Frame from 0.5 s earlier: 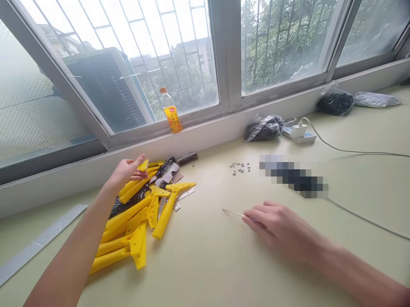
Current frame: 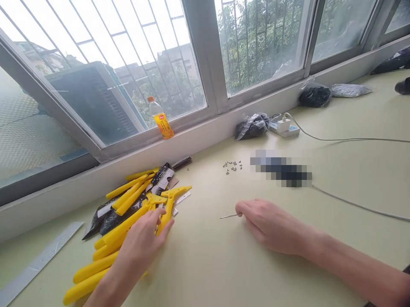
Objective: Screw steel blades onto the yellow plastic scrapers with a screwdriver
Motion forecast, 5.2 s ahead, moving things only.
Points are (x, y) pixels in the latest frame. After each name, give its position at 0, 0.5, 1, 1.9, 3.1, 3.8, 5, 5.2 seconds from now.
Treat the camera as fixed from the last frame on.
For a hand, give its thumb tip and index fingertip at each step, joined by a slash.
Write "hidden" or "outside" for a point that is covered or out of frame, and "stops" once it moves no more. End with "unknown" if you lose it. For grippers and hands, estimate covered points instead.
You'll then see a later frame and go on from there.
screwdriver: (240, 214) (243, 212) (254, 199) (244, 211) (240, 213) (239, 215) (238, 222) (238, 218)
yellow plastic scraper: (168, 209) (166, 203) (252, 232) (268, 244) (268, 247) (268, 247) (269, 256) (267, 254)
steel blade: hidden hidden (164, 211) (170, 199) (208, 236) stops
yellow plastic clamp plate: hidden hidden hidden hidden (170, 209) (170, 202) (229, 222) (228, 218)
left hand: (171, 218)/(167, 217) (174, 198)/(168, 193) (254, 239)/(250, 249) (169, 210)/(167, 211) (168, 206)/(169, 206) (177, 203)/(175, 203) (226, 229)/(226, 228) (223, 225)/(223, 224)
right hand: (252, 219)/(248, 226) (246, 214)/(245, 221) (238, 198)/(238, 214) (235, 211)/(244, 223) (235, 225)/(237, 226) (236, 225)/(234, 227) (232, 229)/(236, 238) (231, 227)/(233, 228)

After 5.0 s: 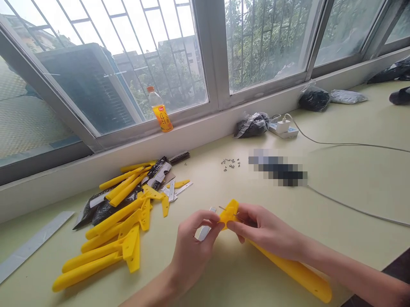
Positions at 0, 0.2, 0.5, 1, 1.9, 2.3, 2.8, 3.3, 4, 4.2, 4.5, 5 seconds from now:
screwdriver: (234, 216) (235, 212) (240, 214) (238, 219) (240, 262) (241, 265) (246, 264) (245, 264) (245, 252) (244, 245) stops
yellow plastic scraper: (263, 249) (261, 248) (258, 244) (259, 250) (245, 249) (245, 247) (245, 245) (243, 245) (245, 235) (245, 232) (248, 232) (250, 232)
steel blade: (205, 230) (205, 230) (205, 230) (205, 230) (205, 230) (205, 230) (207, 226) (200, 224) (199, 214) (213, 208) (232, 227) (235, 227)
yellow plastic clamp plate: (225, 216) (225, 212) (223, 212) (224, 218) (234, 245) (235, 244) (238, 241) (236, 241) (238, 231) (236, 226) (241, 228) (242, 228)
left hand: (222, 222)/(222, 222) (220, 219)/(219, 218) (217, 218)/(217, 216) (218, 220)/(216, 221) (221, 247)/(218, 254) (211, 245)/(209, 230) (205, 229)/(198, 227) (187, 233)/(193, 231) (187, 219)/(192, 228) (194, 215)/(198, 216) (202, 229)/(220, 227) (205, 234)/(222, 232)
right hand: (229, 222)/(232, 232) (228, 220)/(229, 222) (230, 222)/(236, 233) (231, 227)/(239, 239) (242, 249)/(223, 245) (248, 246)/(228, 243) (254, 244)/(228, 236) (252, 244)/(228, 238) (247, 235)/(229, 229) (244, 232)/(228, 227) (244, 237)/(228, 231) (245, 236)/(228, 227)

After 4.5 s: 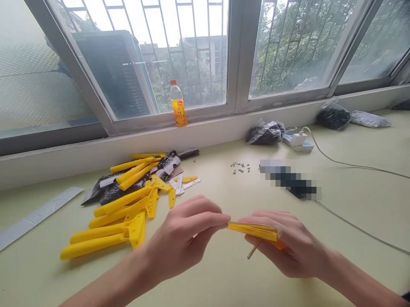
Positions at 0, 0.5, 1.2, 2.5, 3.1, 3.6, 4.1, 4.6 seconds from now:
screwdriver: (256, 246) (258, 246) (258, 245) (254, 266) (267, 299) outside outside (247, 241)
yellow plastic scraper: (261, 235) (264, 234) (262, 231) (261, 247) (273, 271) (275, 278) (271, 278) (246, 237)
steel blade: (251, 225) (254, 226) (255, 229) (258, 254) (271, 287) (269, 292) (266, 290) (229, 234)
yellow plastic clamp plate: (254, 229) (256, 230) (252, 224) (257, 246) (269, 274) (271, 281) (268, 281) (240, 231)
left hand: (217, 223)/(238, 224) (219, 228)/(239, 229) (219, 231)/(242, 227) (230, 237)/(239, 243) (247, 297)/(264, 285) (254, 303)/(256, 291) (231, 262)/(237, 283) (243, 244)/(229, 246)
right hand: (255, 239)/(242, 230) (256, 237)/(242, 226) (257, 235)/(243, 226) (247, 245)/(237, 237) (271, 260)/(241, 248) (271, 270)/(243, 256) (265, 274)/(244, 259) (239, 243)/(247, 252)

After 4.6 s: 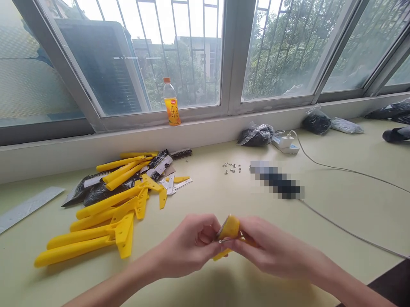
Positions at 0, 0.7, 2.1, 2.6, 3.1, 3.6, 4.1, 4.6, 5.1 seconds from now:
screwdriver: (237, 240) (232, 239) (232, 241) (253, 269) (301, 266) (297, 273) (301, 278) (299, 276) (304, 273)
yellow plastic scraper: (236, 236) (236, 242) (242, 236) (252, 253) (292, 244) (290, 248) (290, 252) (294, 253) (297, 249)
steel blade: (220, 234) (213, 246) (222, 233) (234, 272) (270, 252) (265, 258) (268, 263) (278, 276) (285, 269)
yellow plastic clamp plate: (230, 230) (223, 239) (229, 232) (238, 262) (275, 246) (271, 252) (273, 257) (283, 267) (288, 260)
left hand: (232, 243)/(220, 245) (224, 230)/(228, 230) (231, 244)/(232, 234) (225, 256)/(229, 266) (223, 181)/(222, 179) (227, 170)/(229, 173) (248, 189)/(247, 192) (277, 251)/(288, 259) (288, 278)/(307, 260)
right hand: (229, 242)/(236, 251) (228, 245)/(225, 249) (231, 241)/(235, 247) (247, 253)/(242, 259) (290, 244)/(277, 244) (285, 248)/(273, 243) (289, 250)/(274, 244) (285, 253)/(275, 245) (291, 253)/(295, 263)

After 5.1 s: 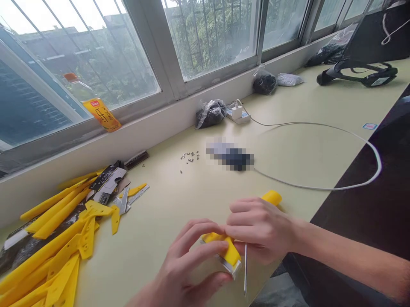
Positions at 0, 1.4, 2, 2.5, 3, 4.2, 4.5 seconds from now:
screwdriver: (246, 256) (213, 246) (178, 181) (183, 173) (182, 178) (183, 179) (178, 179)
yellow plastic scraper: (237, 235) (206, 240) (180, 215) (176, 215) (180, 220) (180, 218) (177, 216)
steel blade: (224, 263) (199, 272) (153, 221) (152, 222) (156, 224) (155, 223) (152, 223)
yellow plastic clamp plate: (228, 251) (199, 258) (160, 220) (159, 222) (163, 224) (162, 225) (159, 225)
small steel screw: (181, 172) (181, 172) (181, 172) (181, 172) (181, 172) (181, 172) (177, 185)
left hand: (226, 273)/(236, 250) (187, 268)/(203, 253) (162, 214)/(167, 216) (163, 214)/(164, 217) (166, 221)/(169, 222) (165, 219)/(169, 222) (163, 217)/(166, 218)
right hand: (233, 241)/(241, 246) (202, 249)/(210, 252) (170, 204)/(173, 195) (180, 176)/(181, 180) (184, 178)/(186, 182) (179, 185)/(179, 184) (174, 186)/(173, 187)

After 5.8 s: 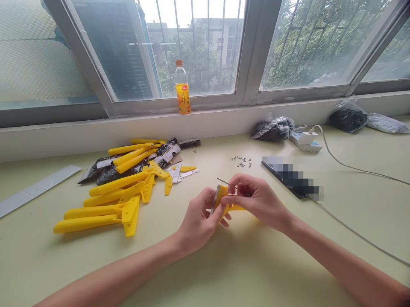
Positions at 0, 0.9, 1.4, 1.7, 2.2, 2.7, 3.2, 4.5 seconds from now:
screwdriver: (237, 188) (236, 182) (232, 194) (231, 192) (228, 192) (231, 185) (229, 185) (227, 185)
yellow plastic scraper: (232, 206) (228, 203) (208, 180) (207, 178) (209, 177) (207, 175) (206, 173) (204, 172)
steel blade: (215, 200) (215, 197) (195, 181) (196, 180) (198, 180) (197, 179) stops
yellow plastic clamp plate: (222, 201) (220, 202) (199, 182) (200, 181) (201, 180) (200, 179) (200, 177) (197, 176)
small steel screw: (224, 199) (221, 196) (200, 179) (199, 178) (201, 179) (200, 177) (199, 175) (196, 176)
left hand: (230, 203)/(227, 204) (228, 201)/(225, 202) (208, 181)/(201, 184) (208, 182)/(200, 185) (209, 183)/(202, 186) (206, 182)/(201, 183) (206, 181)/(201, 181) (203, 179)/(198, 181)
right hand: (223, 199)/(231, 197) (225, 193)/(226, 185) (228, 192)/(220, 188) (228, 194)/(220, 190) (228, 194)/(219, 191) (231, 189)/(231, 191) (227, 188)/(233, 193) (222, 189)/(228, 190)

